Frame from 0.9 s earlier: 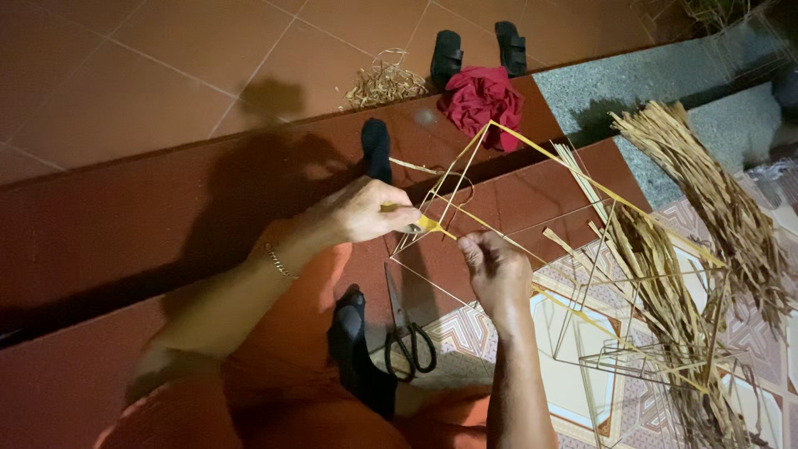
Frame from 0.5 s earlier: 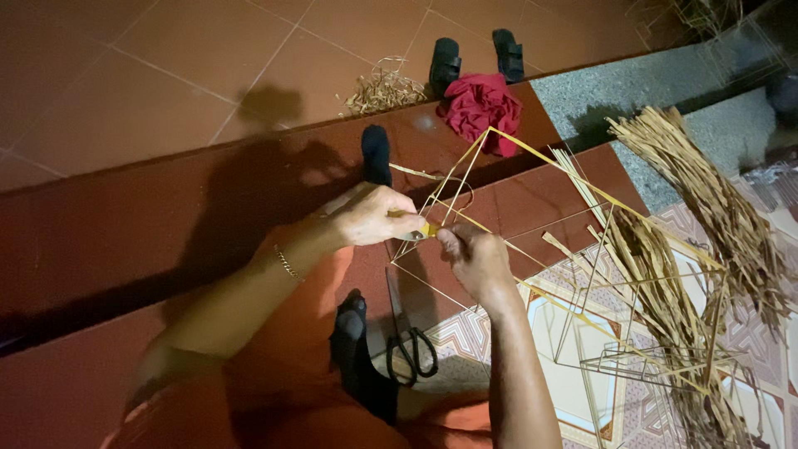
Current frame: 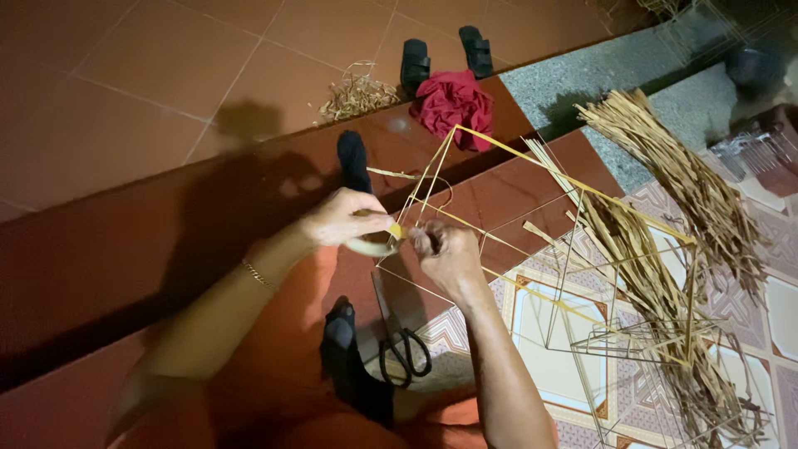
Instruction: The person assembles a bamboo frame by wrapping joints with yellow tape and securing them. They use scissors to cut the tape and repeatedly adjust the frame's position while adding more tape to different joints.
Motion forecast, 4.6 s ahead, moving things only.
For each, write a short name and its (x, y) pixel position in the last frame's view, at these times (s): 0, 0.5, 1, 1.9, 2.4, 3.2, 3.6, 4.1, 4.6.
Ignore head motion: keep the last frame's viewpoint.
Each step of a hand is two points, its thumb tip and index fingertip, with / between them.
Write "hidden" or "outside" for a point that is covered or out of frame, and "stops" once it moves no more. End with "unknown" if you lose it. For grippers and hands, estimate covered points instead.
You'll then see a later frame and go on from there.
roll of yellow tape: (372, 237) (373, 255) (444, 210) (663, 302) (578, 234) (463, 142) (461, 146) (491, 153) (463, 129)
large bamboo stick frame with yellow taped edges: (530, 252) (532, 253) (565, 237) (613, 240) stops
left hand: (390, 220)/(392, 225) (391, 239)/(379, 241) (410, 209)/(419, 217) (706, 293)/(702, 300) (611, 207)/(582, 218) (504, 156)/(472, 131) (502, 159)/(478, 138) (525, 178)/(522, 168) (539, 170)/(526, 168)
right hand: (416, 232)/(417, 235) (411, 230)/(416, 230) (516, 186)/(511, 186) (751, 354)/(730, 346) (742, 361)/(719, 349) (751, 368)/(727, 362) (747, 365)/(723, 359) (764, 358)/(779, 354) (668, 305)/(683, 307)

